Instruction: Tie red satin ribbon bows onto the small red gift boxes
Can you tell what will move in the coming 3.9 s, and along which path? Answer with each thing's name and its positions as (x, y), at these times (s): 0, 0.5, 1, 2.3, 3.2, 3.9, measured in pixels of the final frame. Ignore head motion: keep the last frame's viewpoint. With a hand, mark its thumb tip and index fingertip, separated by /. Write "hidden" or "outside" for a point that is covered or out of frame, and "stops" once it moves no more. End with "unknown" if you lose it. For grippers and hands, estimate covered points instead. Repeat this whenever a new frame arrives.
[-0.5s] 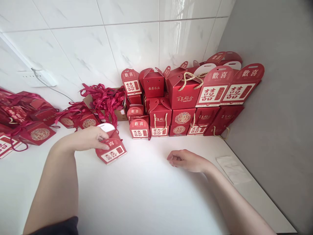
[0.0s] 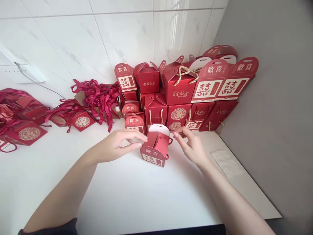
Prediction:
small red double-happiness gift box: (156, 148) (159, 154) (161, 154) (163, 147) (165, 150) (164, 155)
left hand: (140, 145)/(147, 142) (150, 161)/(159, 153) (154, 163)/(163, 165) unknown
right hand: (176, 134)/(175, 137) (174, 148)/(166, 142) (172, 141)/(180, 156) (182, 135)/(180, 132) (170, 145)/(167, 142) (168, 149)/(179, 144)

